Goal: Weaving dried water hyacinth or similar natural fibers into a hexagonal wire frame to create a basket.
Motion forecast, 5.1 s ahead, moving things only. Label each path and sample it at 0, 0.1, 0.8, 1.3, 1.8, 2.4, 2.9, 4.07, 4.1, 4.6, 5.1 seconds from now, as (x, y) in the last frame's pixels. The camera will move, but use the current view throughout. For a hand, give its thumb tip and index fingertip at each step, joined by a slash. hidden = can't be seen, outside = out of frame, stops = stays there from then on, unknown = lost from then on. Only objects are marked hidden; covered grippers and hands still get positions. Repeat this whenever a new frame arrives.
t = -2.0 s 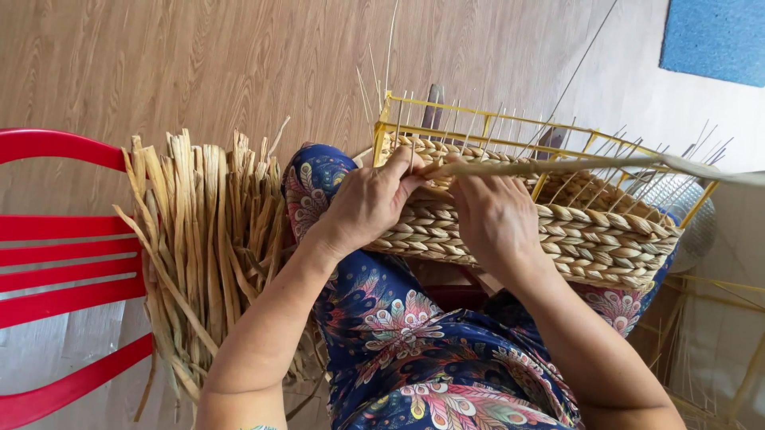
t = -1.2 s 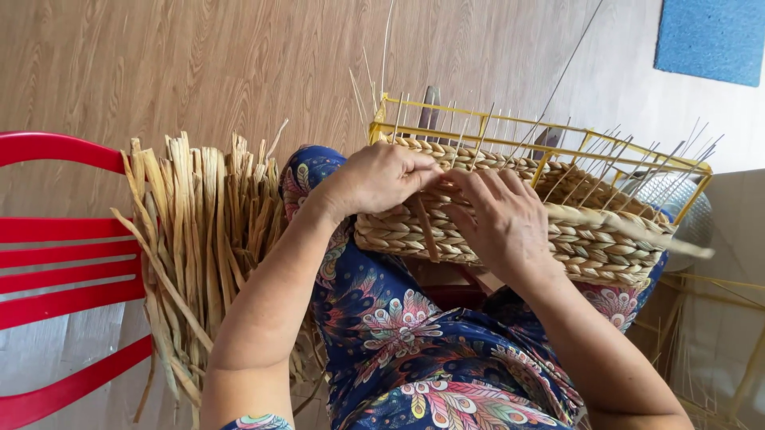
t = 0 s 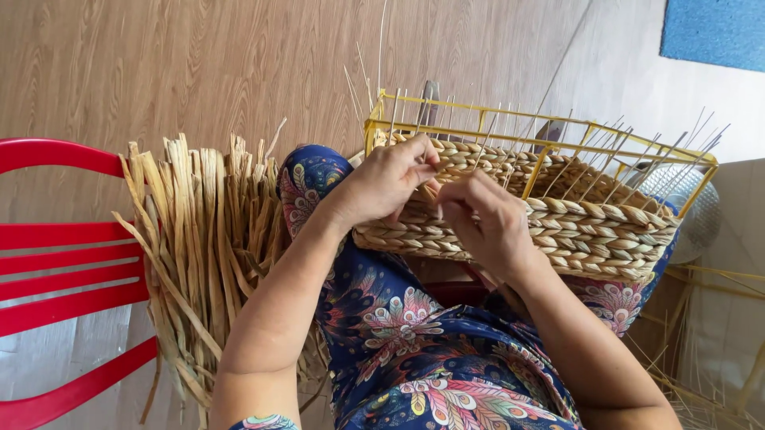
woven basket with yellow wire frame: (528, 198) (528, 197) (525, 196) (506, 193) (501, 193) (505, 199) (517, 198) stops
long dried hyacinth strand: (484, 277) (493, 296) (480, 284) (480, 284) (480, 284) (480, 284) (480, 284) (480, 284) (480, 284) (480, 284) (523, 270)
short dried hyacinth strand: (433, 188) (452, 183) (456, 187) (465, 185) (460, 186) (450, 189) (408, 221) (453, 228) (453, 228) hidden hidden
long dried hyacinth strand: (172, 293) (172, 293) (172, 293) (133, 257) (152, 257) (259, 205) (419, 252) (366, 316) (366, 316) (546, 283) (566, 271)
left hand: (434, 169)/(435, 165) (441, 175)/(440, 172) (394, 173)/(398, 150) (144, 246)/(118, 249) (162, 252)/(148, 258) (284, 240)/(287, 242) (405, 260)/(410, 249) (448, 266)/(449, 245) (449, 266)/(449, 245) (444, 254)/(446, 231) (429, 183)/(425, 174)
right hand: (448, 198)/(447, 190) (455, 198)/(455, 185) (476, 194)/(486, 189) (514, 195)/(512, 183) (506, 200)/(504, 189) (487, 212)/(481, 191) (512, 219)/(492, 210) (464, 235)/(454, 216) (464, 234)/(454, 217) (685, 221)/(677, 225) (683, 283)/(687, 275)

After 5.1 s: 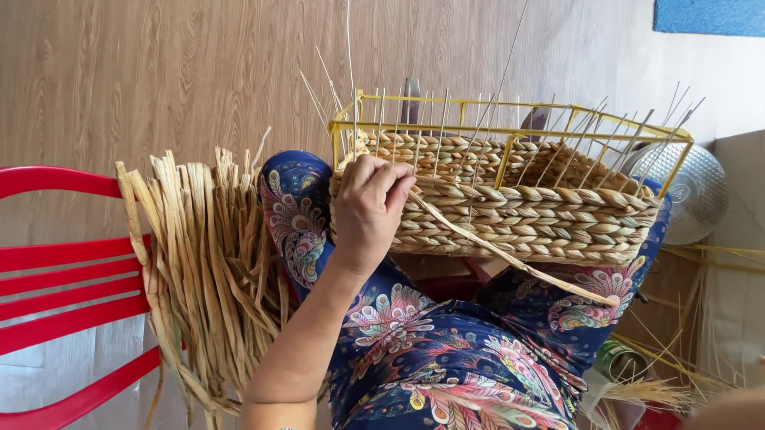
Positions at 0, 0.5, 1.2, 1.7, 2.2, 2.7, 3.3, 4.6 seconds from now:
long dried hyacinth strand: (508, 258) (477, 267) (435, 211) (552, 158) (572, 203) (482, 192) (629, 265) hidden
long dried hyacinth strand: (550, 255) (569, 238) (542, 220) (578, 242) (566, 243) (511, 250) (475, 191) (492, 190)
left hand: (414, 178)/(409, 169) (406, 197)/(402, 189) (412, 169)/(416, 163) (426, 180)/(426, 173) (420, 178)/(420, 173) (445, 177)/(447, 172) (453, 191)/(452, 178) (448, 164)/(452, 165)
right hand: (686, 261)/(689, 252) (431, 189)/(435, 166) (448, 229)/(457, 219) (459, 200)/(454, 181) (467, 166)/(464, 159) (493, 197)/(505, 181) (494, 193)/(502, 183) (504, 205)/(520, 192)

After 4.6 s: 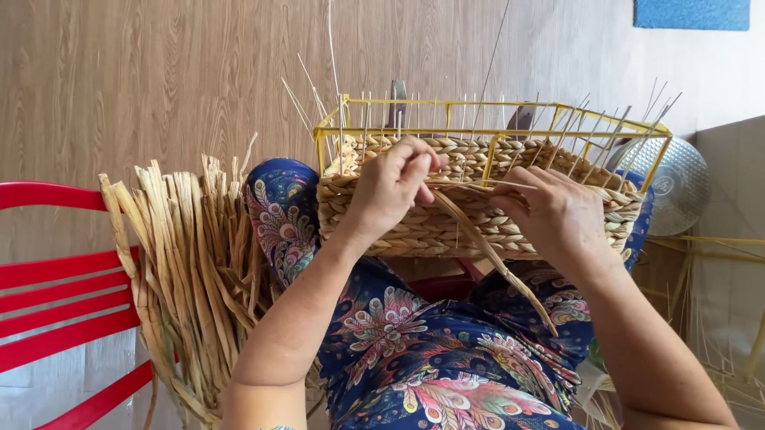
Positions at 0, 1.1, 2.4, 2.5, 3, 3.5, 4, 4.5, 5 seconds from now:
long dried hyacinth strand: (478, 188) (465, 219) (520, 237) (514, 234) (653, 270) (567, 94) (437, 246) (408, 205) (398, 132)
left hand: (434, 164)/(438, 165) (448, 184)/(445, 172) (452, 173)/(456, 168) (438, 173)/(440, 164) (484, 195)/(479, 183) (471, 214)/(467, 201) (467, 173)/(463, 182) (472, 179)/(470, 168) (401, 165)/(405, 158)
right hand: (491, 202)/(507, 188) (489, 241)/(494, 226) (520, 200)/(533, 188) (517, 209)/(533, 194) (529, 200)/(540, 188) (472, 181)/(478, 168) (491, 159)/(489, 148) (510, 176)/(503, 154) (525, 171)/(513, 173)

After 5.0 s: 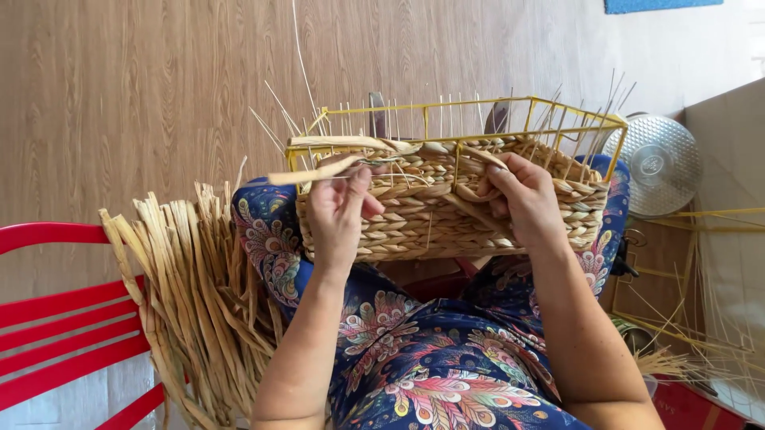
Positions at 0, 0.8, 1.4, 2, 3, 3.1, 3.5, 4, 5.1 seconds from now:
woven basket with yellow wire frame: (452, 184) (446, 183) (451, 181) (448, 182) (435, 177) stops
long dried hyacinth strand: (359, 143) (505, 158) (521, 176) (538, 201) (554, 220) (554, 220) (509, 199) (526, 229) (515, 196)
left hand: (364, 175)/(368, 167) (347, 182)/(351, 178) (300, 199)/(305, 192) (285, 212)/(288, 206) (287, 206)/(272, 183) (310, 203)/(302, 181) (442, 200)/(463, 179) (445, 199)/(448, 190) (465, 185)/(471, 177)
right hand: (490, 165)/(480, 168) (528, 181)/(512, 173) (554, 198)/(540, 192) (593, 206)/(579, 199) (564, 257)/(588, 225) (554, 259)/(564, 234) (527, 212)/(524, 202) (482, 181)/(495, 158) (531, 210)/(549, 195)

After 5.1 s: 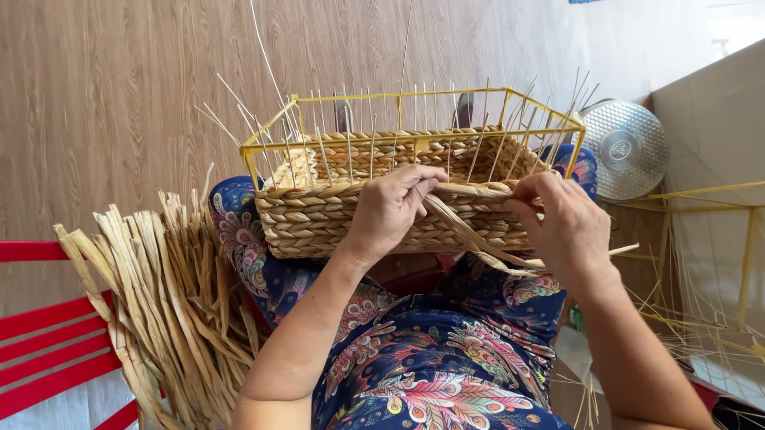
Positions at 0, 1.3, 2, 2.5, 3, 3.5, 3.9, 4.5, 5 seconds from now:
long dried hyacinth strand: (490, 191) (532, 181) (488, 189) (496, 201) (498, 211) (494, 212) (647, 223) (601, 208) (509, 189)
left hand: (439, 183)/(444, 174) (451, 176)/(453, 176) (439, 188)/(438, 167) (468, 193)/(468, 181) (463, 178)/(462, 172) (444, 174)/(443, 167) (488, 199)/(488, 180) (476, 180)/(481, 171) (494, 183)/(493, 173)
right hand: (508, 204)/(525, 188) (480, 222)/(470, 222) (516, 212)/(504, 188) (503, 191)/(496, 159) (509, 191)/(512, 167) (507, 223)/(535, 191) (535, 195)/(543, 180) (526, 181)/(518, 176) (527, 203)/(525, 187)

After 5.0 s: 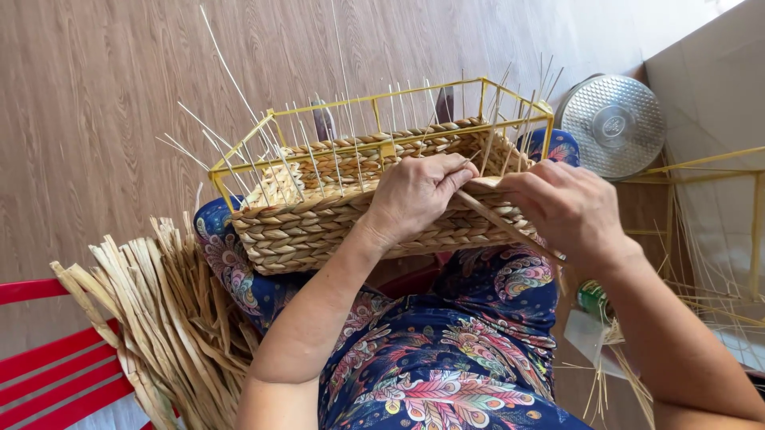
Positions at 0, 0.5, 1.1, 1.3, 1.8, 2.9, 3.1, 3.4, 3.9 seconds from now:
long dried hyacinth strand: (490, 184) (508, 185) (502, 203) (518, 212) (515, 201) (625, 164) (614, 144) (567, 176) (579, 173)
left hand: (473, 179)/(473, 169) (468, 204)/(472, 153) (475, 174)/(471, 170) (482, 178)/(489, 166) (462, 182)/(462, 154) (497, 180)/(494, 171) (504, 186)/(506, 174) (496, 177)/(501, 158) (495, 189)/(496, 152)
right hand: (510, 197)/(505, 181) (517, 231)/(500, 215) (501, 189)/(512, 169) (531, 185)/(548, 170) (516, 223)/(534, 198) (535, 201)/(542, 167) (540, 196)/(553, 162) (547, 186)/(557, 175) (542, 206)/(548, 192)

